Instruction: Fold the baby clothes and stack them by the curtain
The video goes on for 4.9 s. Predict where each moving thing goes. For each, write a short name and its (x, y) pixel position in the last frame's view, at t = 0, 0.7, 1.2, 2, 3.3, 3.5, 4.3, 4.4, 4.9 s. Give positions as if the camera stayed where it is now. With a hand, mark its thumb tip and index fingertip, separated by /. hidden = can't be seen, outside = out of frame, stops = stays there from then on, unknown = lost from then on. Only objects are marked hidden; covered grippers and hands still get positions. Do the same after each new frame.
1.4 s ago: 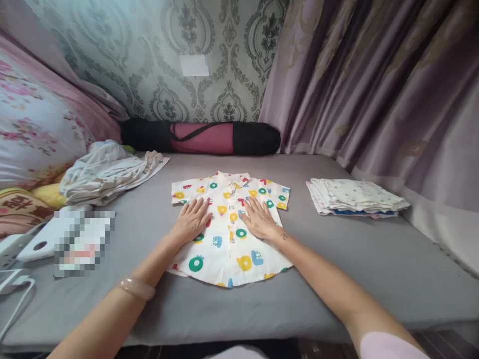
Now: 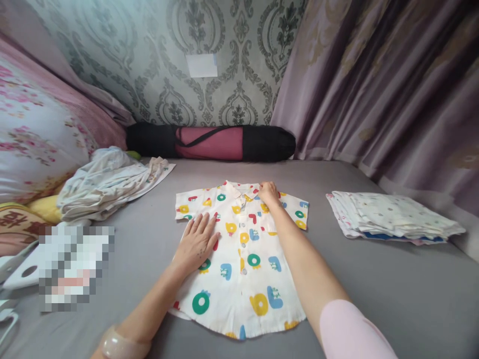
white baby shirt with colorful letters: (241, 251) (241, 251) (241, 251) (241, 251) (241, 251) (237, 251) (227, 250) (228, 251) (232, 253)
left hand: (217, 235)/(215, 218) (217, 236)/(215, 218) (215, 237)/(214, 221) (214, 239)/(212, 222) (230, 225)/(225, 221) (279, 219)/(278, 220) (304, 207)/(303, 207) (302, 200)/(299, 199) (252, 187)/(248, 190)
right hand: (262, 187)/(260, 187) (260, 185)/(258, 185) (258, 185)/(258, 184) (251, 187)/(254, 187) (314, 285)/(303, 286) (311, 279)/(314, 284) (313, 293)/(304, 281) (313, 294)/(302, 282) (282, 311)/(262, 286)

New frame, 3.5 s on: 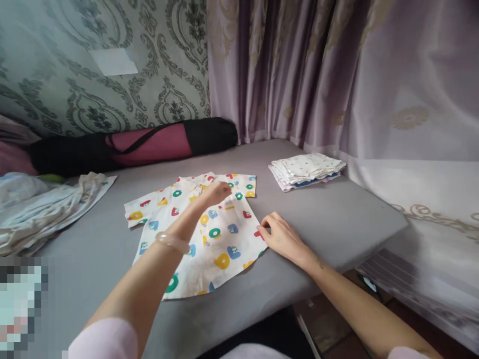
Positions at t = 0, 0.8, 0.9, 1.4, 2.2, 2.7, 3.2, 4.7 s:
white baby shirt with colorful letters: (201, 231) (191, 233) (191, 232) (193, 233) (184, 232) stops
left hand: (230, 193)/(231, 194) (252, 179)/(251, 179) (248, 173)/(246, 174) (202, 174)/(200, 178) (224, 219)/(228, 213) (241, 251)/(235, 227) (251, 279)/(248, 242) (205, 249)/(211, 244)
right hand: (260, 227)/(263, 230) (259, 233)/(253, 229) (258, 233)/(250, 229) (237, 254)/(220, 244) (235, 198)/(228, 194) (204, 192)/(208, 181) (206, 185)/(213, 175) (211, 235)/(209, 218)

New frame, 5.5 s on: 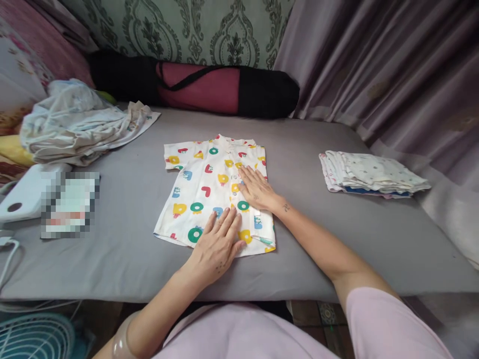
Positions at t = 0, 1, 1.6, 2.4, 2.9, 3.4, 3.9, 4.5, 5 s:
white baby shirt with colorful letters: (218, 192) (218, 192) (222, 195) (235, 196) (234, 196) (231, 195) (231, 195) (237, 199) (237, 201)
left hand: (244, 241)/(242, 216) (164, 214)/(158, 211) (166, 216)/(166, 220) (202, 230)/(216, 215) (225, 242)/(224, 214) (230, 254)/(213, 219) (216, 232)/(210, 211) (225, 231)/(215, 207) (225, 231)/(216, 207)
right hand: (240, 185)/(239, 170) (191, 151)/(188, 156) (166, 162)/(170, 153) (235, 157)/(237, 150) (242, 159)/(246, 142) (196, 202)/(188, 187) (196, 190)/(195, 173) (215, 144)/(213, 142) (213, 136)/(212, 138)

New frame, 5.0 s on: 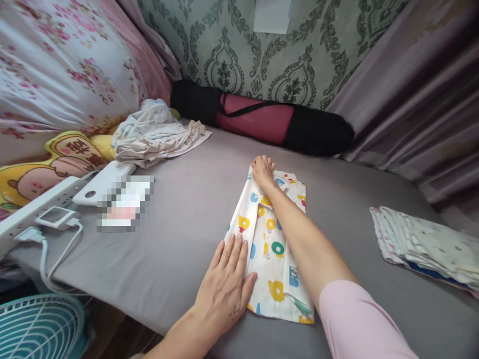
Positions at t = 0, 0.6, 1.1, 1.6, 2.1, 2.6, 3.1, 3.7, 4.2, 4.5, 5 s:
left hand: (254, 276)/(249, 244) (252, 279)/(254, 249) (259, 290)/(258, 252) (259, 292)/(260, 254) (259, 292)/(260, 254) (257, 288)/(256, 252) (252, 273)/(248, 245) (255, 280)/(253, 245) (249, 263)/(250, 240) (256, 255)/(256, 225) (261, 287)/(267, 247)
right hand: (255, 164)/(253, 165) (254, 170)/(253, 162) (248, 178)/(251, 168) (254, 174)/(259, 165) (266, 177)/(270, 168) (273, 184)/(278, 173) (245, 188)/(247, 179) (243, 181)/(248, 171) (249, 193)/(250, 179) (279, 238)/(282, 215) (274, 274)/(276, 241)

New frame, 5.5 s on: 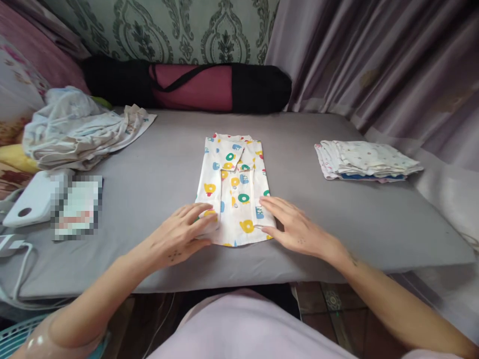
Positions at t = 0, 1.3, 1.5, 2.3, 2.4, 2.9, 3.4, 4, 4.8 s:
white baby shirt with colorful letters: (234, 189) (234, 171) stops
left hand: (211, 239)/(220, 218) (204, 171)/(208, 167) (203, 166)/(199, 153) (233, 194)/(232, 177) (234, 194)/(233, 176) (234, 185)/(235, 167) (237, 188)/(236, 168) (227, 184)/(223, 168) (225, 188)/(221, 170)
right hand: (263, 228)/(254, 203) (270, 179)/(262, 174) (272, 173)/(265, 164) (241, 196)/(232, 180) (242, 196)/(232, 181) (242, 184)/(235, 168) (241, 184)/(236, 168) (233, 184)/(226, 168) (246, 185)/(241, 169)

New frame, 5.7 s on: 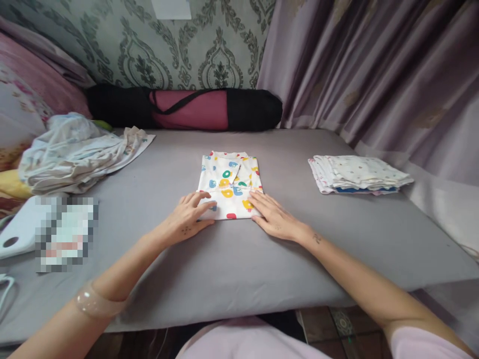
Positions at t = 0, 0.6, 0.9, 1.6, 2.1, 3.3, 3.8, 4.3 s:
white baby shirt with colorful letters: (231, 186) (230, 182) (231, 183) (232, 184) (231, 175) stops
left hand: (214, 219)/(216, 204) (210, 206)/(212, 204) (199, 212)/(212, 203) (198, 192)/(201, 191) (207, 161)/(205, 165) (231, 175)/(228, 165) (221, 174)/(213, 165) (210, 171)/(211, 164)
right hand: (253, 214)/(246, 199) (260, 211)/(247, 198) (266, 206)/(248, 196) (266, 190)/(260, 190) (256, 155)/(255, 165) (234, 174)/(232, 164) (236, 173)/(243, 163) (236, 168)/(242, 159)

